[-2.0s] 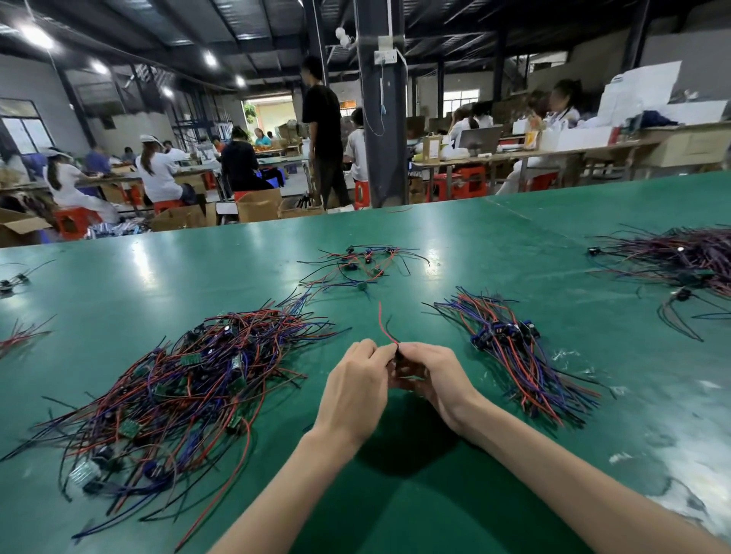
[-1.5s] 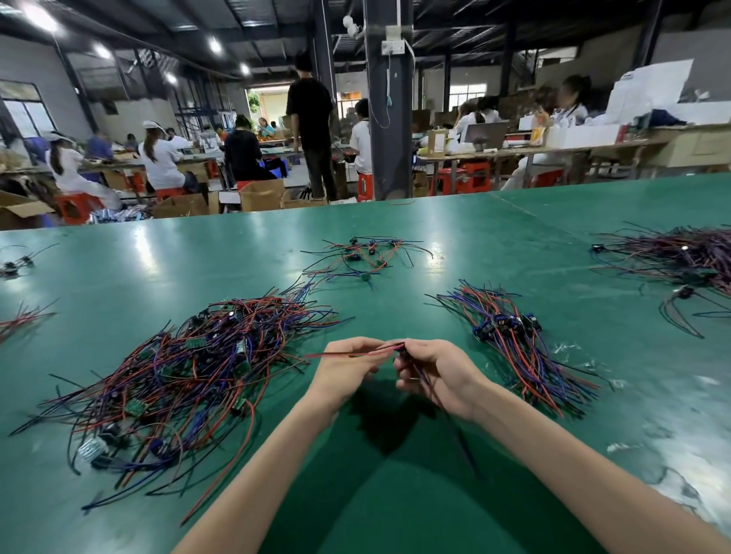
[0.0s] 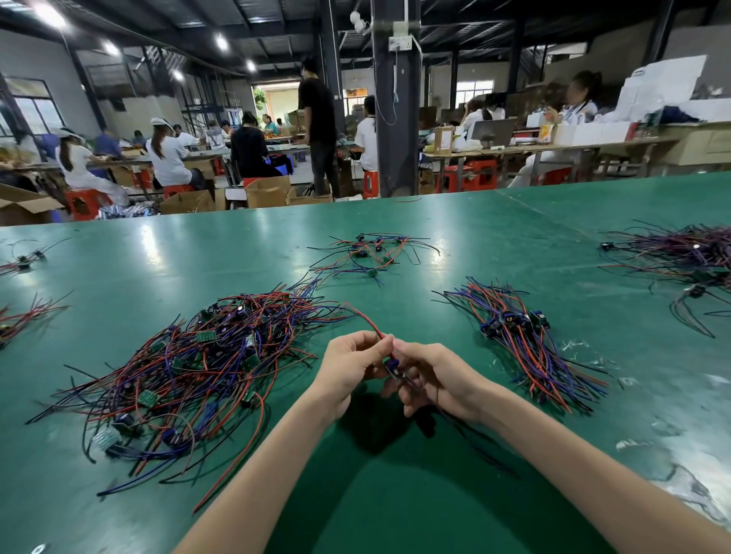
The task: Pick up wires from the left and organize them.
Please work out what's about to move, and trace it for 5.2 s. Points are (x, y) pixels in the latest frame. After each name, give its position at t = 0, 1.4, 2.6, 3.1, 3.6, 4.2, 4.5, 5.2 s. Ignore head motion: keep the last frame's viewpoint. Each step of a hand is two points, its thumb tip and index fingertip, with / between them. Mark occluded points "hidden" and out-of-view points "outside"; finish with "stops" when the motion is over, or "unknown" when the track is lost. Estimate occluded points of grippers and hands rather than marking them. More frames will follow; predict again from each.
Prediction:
small circuit module with red, black and blue wires: (392, 366) (398, 377) (396, 372) (391, 378) (389, 387) stops
left hand: (394, 338)/(395, 347) (378, 328)/(370, 337) (396, 339)/(399, 353) (395, 345)/(390, 354) (333, 311)/(327, 320) (314, 308)/(315, 320) (315, 310)/(314, 322) (316, 310)/(313, 312)
right hand: (389, 343)/(378, 374) (386, 362)/(383, 388) (387, 354)/(384, 376) (381, 361)/(378, 381) (376, 374)/(376, 396) stops

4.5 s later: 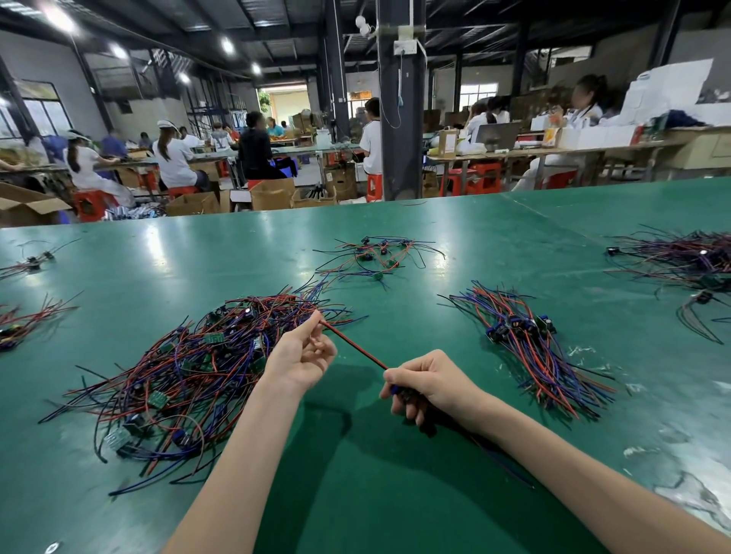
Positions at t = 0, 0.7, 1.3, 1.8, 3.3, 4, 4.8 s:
small circuit module with red, black and blue wires: (399, 390) (400, 388) (405, 387) (414, 389) (403, 391) (416, 351) (392, 340)
left hand: (322, 313)/(322, 325) (323, 313)/(320, 315) (323, 314)/(311, 305) (328, 315)/(318, 306) (334, 315)/(333, 320) (416, 356)/(419, 348) (406, 348)/(412, 344)
right hand: (383, 376)/(384, 400) (384, 376)/(384, 400) (388, 375)/(388, 397) (392, 373)/(392, 397) (389, 379)/(388, 401) (408, 339)/(399, 349) (396, 362)/(399, 365)

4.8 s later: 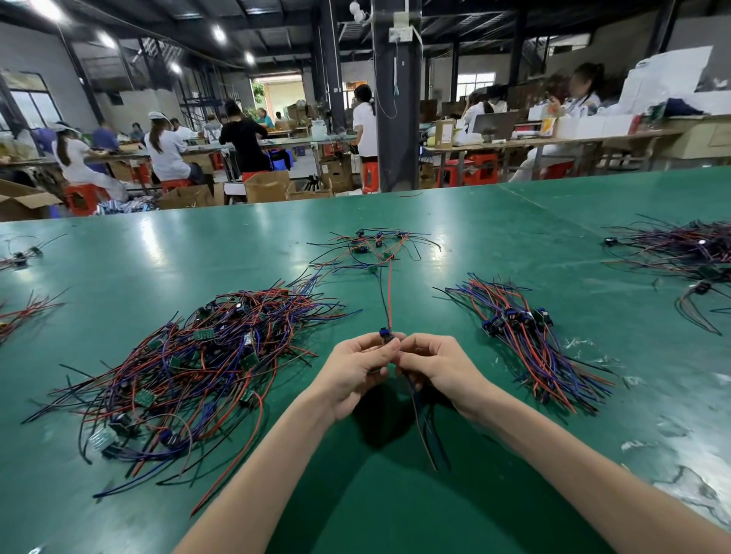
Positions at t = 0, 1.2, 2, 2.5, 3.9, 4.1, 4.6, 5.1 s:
small circuit module with red, black and blue wires: (386, 335) (332, 324) (361, 328) (378, 335) (374, 335) (375, 336) (340, 323) (327, 321)
left hand: (400, 343)/(406, 338) (349, 324)/(345, 334) (379, 330)/(375, 339) (396, 343)/(393, 344) (391, 341)/(388, 344) (391, 344)/(389, 344) (359, 323)/(358, 325) (344, 320)/(340, 321)
right hand: (390, 357)/(393, 360) (367, 395)/(378, 400) (384, 350)/(380, 390) (390, 363)/(392, 376) (386, 352)/(389, 372) (389, 357)/(396, 372) (385, 371)/(391, 389) (388, 388)/(396, 402)

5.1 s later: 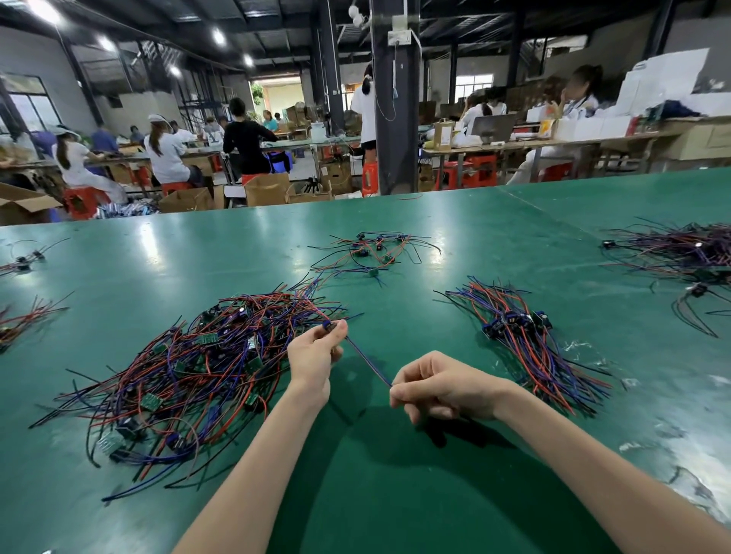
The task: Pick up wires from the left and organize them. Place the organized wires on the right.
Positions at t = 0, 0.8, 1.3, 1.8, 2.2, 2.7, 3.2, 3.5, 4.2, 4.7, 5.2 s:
small circuit module with red, black and blue wires: (329, 326) (395, 324) (504, 328) hidden hidden hidden hidden hidden hidden hidden hidden
left hand: (346, 324)/(342, 325) (400, 336)/(399, 331) (383, 327)/(398, 334) (380, 329)/(388, 331) (346, 320)/(344, 307) (268, 346)/(243, 333) (264, 344)/(244, 328) (260, 345)/(245, 335) (258, 345)/(239, 334) (258, 305)/(253, 304) (249, 340)/(241, 330)
right hand: (390, 391)/(398, 405) (399, 345)/(404, 357) (502, 326)/(510, 336) (532, 321)/(541, 334) (525, 312)/(530, 310) (420, 359)/(419, 360) (418, 361)/(416, 363) stops

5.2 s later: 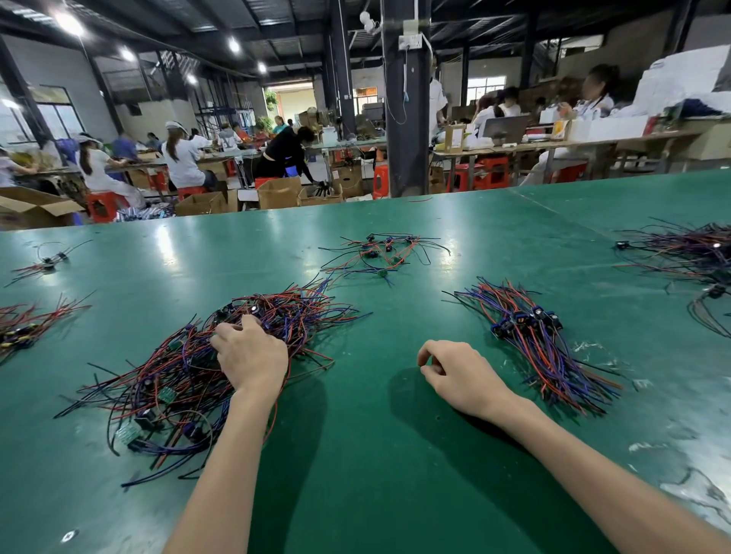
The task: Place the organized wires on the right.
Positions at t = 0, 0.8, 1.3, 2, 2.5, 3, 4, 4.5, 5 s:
small circuit module with red, black and blue wires: hidden (281, 266) (402, 338) (412, 352) (407, 371) (405, 371) (408, 380) (412, 387) (412, 386)
left hand: (260, 337)/(253, 327) (286, 267)/(281, 274) (408, 346)/(405, 356) (406, 332)/(415, 368) (408, 347)/(419, 352) (408, 344)/(407, 352) (401, 335)/(401, 349) (393, 340)/(398, 344) (366, 330)/(367, 334)
right hand: (425, 363)/(421, 363) (418, 364)/(415, 366) (411, 342)/(402, 347) (409, 344)/(418, 352) (397, 364)/(394, 366) (398, 364)/(393, 368) (393, 362)/(402, 384) (394, 370)/(404, 389) (393, 374)/(405, 391)

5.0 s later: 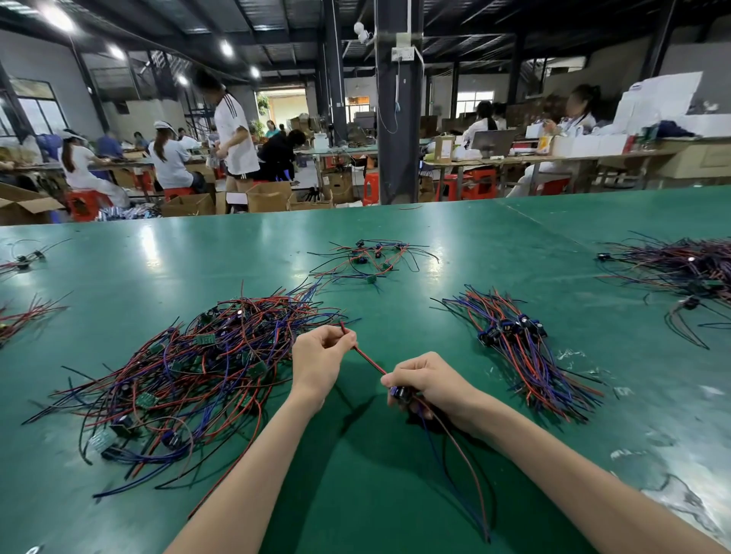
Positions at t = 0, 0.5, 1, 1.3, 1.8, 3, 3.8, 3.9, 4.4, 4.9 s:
small circuit module with red, black and blue wires: (400, 393) (401, 386) (404, 373) (404, 376) (412, 369) (404, 383) (409, 367) (409, 369) (400, 382) (396, 380)
left hand: (354, 336)/(355, 339) (340, 313)/(348, 325) (404, 341)/(406, 345) (401, 348)/(405, 349) (404, 343)/(404, 345) (328, 318)/(330, 322) (381, 331)/(383, 337) (403, 346)/(404, 351) (375, 328)/(373, 336) (331, 308)/(330, 314)
right hand: (380, 381)/(393, 398) (380, 368)/(389, 392) (393, 353)/(393, 373) (395, 361)/(395, 375) (399, 354)/(404, 369) (391, 372)/(392, 387) (397, 351)/(397, 367) (400, 353)/(400, 369) (390, 370)/(392, 385) (384, 364)/(383, 382)

